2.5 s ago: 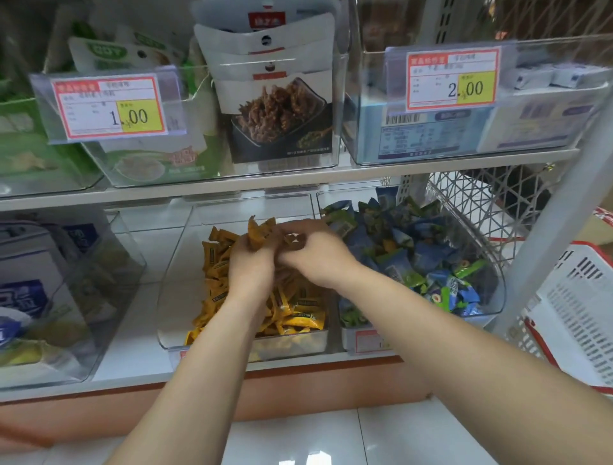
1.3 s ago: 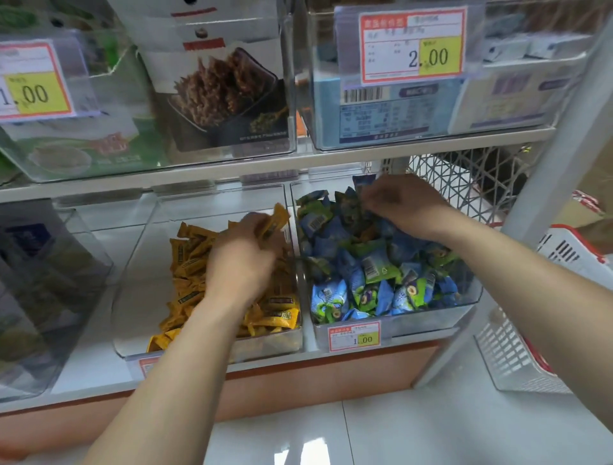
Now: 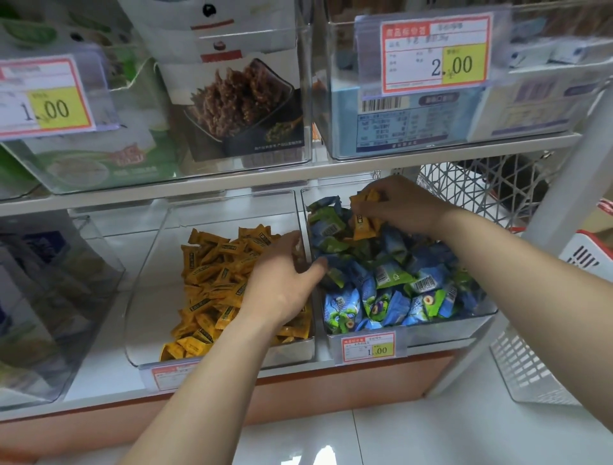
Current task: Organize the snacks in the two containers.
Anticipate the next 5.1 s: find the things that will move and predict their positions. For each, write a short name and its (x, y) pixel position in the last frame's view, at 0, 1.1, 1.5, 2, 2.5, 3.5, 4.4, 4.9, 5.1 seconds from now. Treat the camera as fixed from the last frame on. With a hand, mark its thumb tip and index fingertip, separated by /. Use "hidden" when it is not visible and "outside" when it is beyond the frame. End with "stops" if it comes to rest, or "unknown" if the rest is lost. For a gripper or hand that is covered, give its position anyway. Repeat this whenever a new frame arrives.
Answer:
yellow snack packet: hidden hidden (338, 226) (293, 263) hidden hidden hidden hidden hidden
yellow snack packet: hidden hidden hidden hidden hidden (350, 254) (337, 268) (338, 272) (339, 258)
bunch of yellow snack packets: hidden hidden hidden hidden hidden hidden hidden (348, 235) (355, 216)
left hand: (328, 257)/(323, 248) (323, 267)/(317, 247) (329, 243)/(312, 211) (320, 255)/(300, 232) (333, 265)/(328, 238) (338, 264)/(324, 228) (336, 275)/(330, 258) (349, 285)/(336, 247) (354, 267)/(331, 242)
right hand: (349, 204)/(354, 211) (345, 246)/(347, 240) (350, 218)/(347, 216) (363, 236)/(368, 234) (339, 254)/(337, 233) (339, 238)/(331, 232) (340, 262)/(344, 257) (347, 254)/(346, 245) (349, 229)/(351, 212)

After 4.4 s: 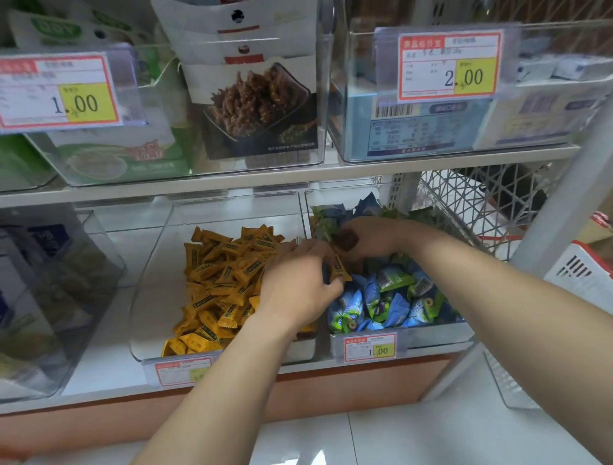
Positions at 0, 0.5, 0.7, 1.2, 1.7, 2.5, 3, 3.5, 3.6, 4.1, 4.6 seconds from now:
yellow snack packet: (340, 268) (340, 273) (343, 260) (272, 223) hidden hidden hidden hidden hidden hidden hidden
bunch of yellow snack packets: hidden (351, 238) (359, 219) (300, 219) (267, 253) hidden hidden hidden hidden hidden hidden
bunch of yellow snack packets: hidden hidden hidden hidden hidden hidden hidden (352, 237) (353, 231) (309, 229) (250, 231)
left hand: (339, 276)/(333, 259) (351, 286)/(339, 249) (357, 269)/(335, 243) (280, 220)/(280, 211) (273, 255)/(252, 234) (331, 266)/(320, 252) (327, 266)/(312, 242) (328, 265)/(312, 241) (328, 264)/(315, 243) (301, 232)/(298, 230) (270, 236)/(245, 217)
right hand: (342, 263)/(346, 259) (350, 256)/(348, 248) (353, 232)/(355, 215) (293, 223)/(307, 210) (330, 215)/(329, 207) (337, 248)/(350, 249) (343, 263)/(354, 259) (351, 239)/(355, 237) (351, 228)/(355, 226) (315, 229)/(317, 226) (310, 229)/(311, 211)

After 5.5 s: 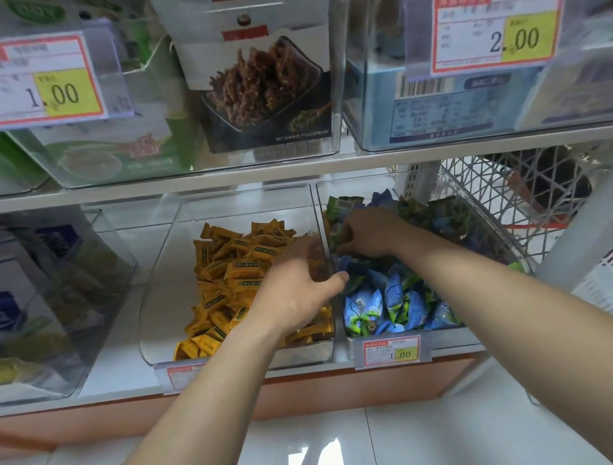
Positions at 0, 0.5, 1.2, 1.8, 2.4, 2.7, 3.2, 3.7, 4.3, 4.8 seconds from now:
yellow snack packet: hidden (338, 230) (302, 261) hidden hidden hidden hidden hidden hidden hidden
bunch of yellow snack packets: hidden hidden hidden (334, 219) (333, 216) (304, 238) (274, 254) hidden hidden hidden
left hand: (350, 272)/(330, 242) (338, 235)/(316, 216) (286, 234)/(286, 226) (304, 249)/(301, 238) (290, 222)/(290, 219) (287, 224)/(284, 223) (285, 248)/(274, 226) (417, 199)/(414, 185) (393, 212)/(377, 215) (428, 218)/(424, 211)
right hand: (336, 249)/(351, 252) (351, 236)/(355, 220) (329, 235)/(332, 219) (326, 218)/(328, 217) (347, 215)/(344, 211) (310, 243)/(316, 230) (422, 244)/(423, 217) (390, 262)/(386, 240) (394, 263)/(395, 229) (389, 265)/(388, 241)

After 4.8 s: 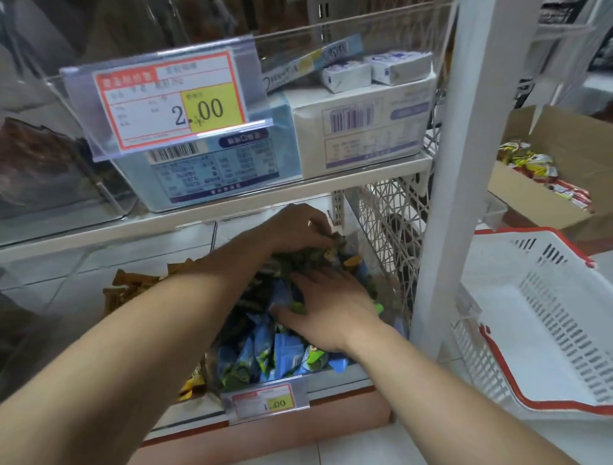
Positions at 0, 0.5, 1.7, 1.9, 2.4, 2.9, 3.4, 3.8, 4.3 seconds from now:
bunch of yellow snack packets: hidden hidden hidden hidden hidden (340, 244) (302, 223) (257, 262) (151, 277)
left hand: (331, 245)/(329, 238) (343, 245)/(306, 241) (215, 262)/(217, 250) (311, 230)/(313, 219) (354, 260)/(340, 242) (353, 255)/(346, 241) (302, 207)/(307, 206) (254, 237)/(260, 228) (184, 284)/(169, 253)
right hand: (273, 305)/(289, 274) (278, 301)/(301, 265) (270, 311)/(288, 271) (271, 311)/(288, 272) (280, 309)/(292, 271) (282, 310)/(292, 275) (280, 310)/(294, 276) (274, 261)/(274, 222) (205, 317)/(222, 288)

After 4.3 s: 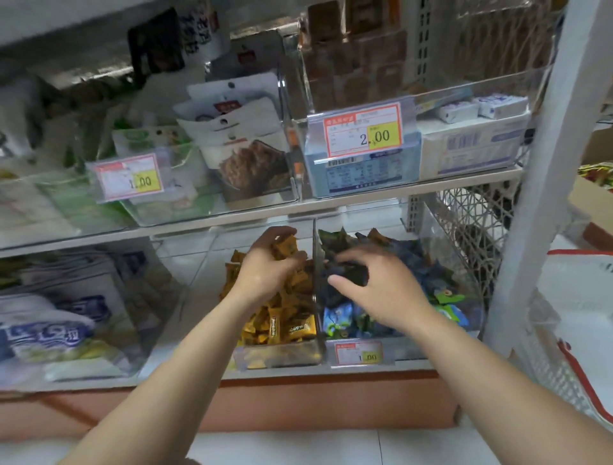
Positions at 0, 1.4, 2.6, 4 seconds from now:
bunch of yellow snack packets: hidden hidden (399, 250) (419, 251)
left hand: (308, 256)/(297, 233) (380, 250)/(380, 243) (394, 262)/(386, 244) (422, 262)/(424, 241)
right hand: (329, 276)/(334, 261) (378, 292)/(379, 264) (375, 279)/(382, 270) (378, 279)/(383, 275)

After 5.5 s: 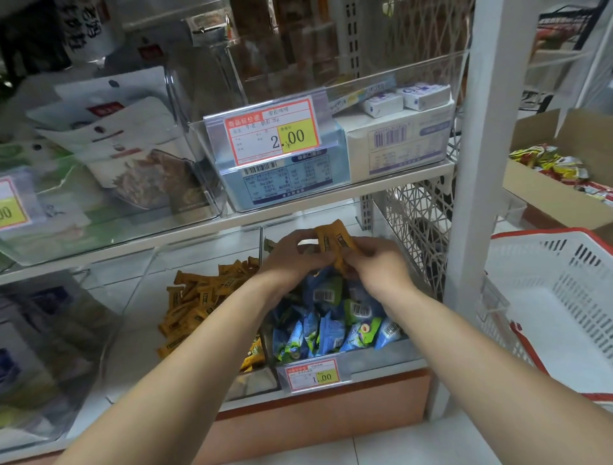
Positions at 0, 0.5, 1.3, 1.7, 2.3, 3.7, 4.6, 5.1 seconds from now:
bunch of yellow snack packets: (335, 243) (341, 244) (317, 244) (294, 235) hidden hidden hidden hidden
yellow snack packets: hidden hidden hidden hidden hidden (317, 227) (331, 263) (366, 248)
left hand: (336, 253)/(326, 236) (341, 255)/(333, 249) (327, 245)/(322, 237) (296, 223)/(285, 217) (239, 264)/(232, 248) (320, 219)/(315, 216) (327, 275)/(328, 257) (344, 244)/(336, 242)
right hand: (342, 248)/(336, 248) (345, 254)/(358, 245) (324, 270)/(317, 258) (315, 268)/(332, 239) (301, 306)/(304, 279) (311, 310)/(311, 285) (330, 275)/(330, 263) (362, 253)/(372, 246)

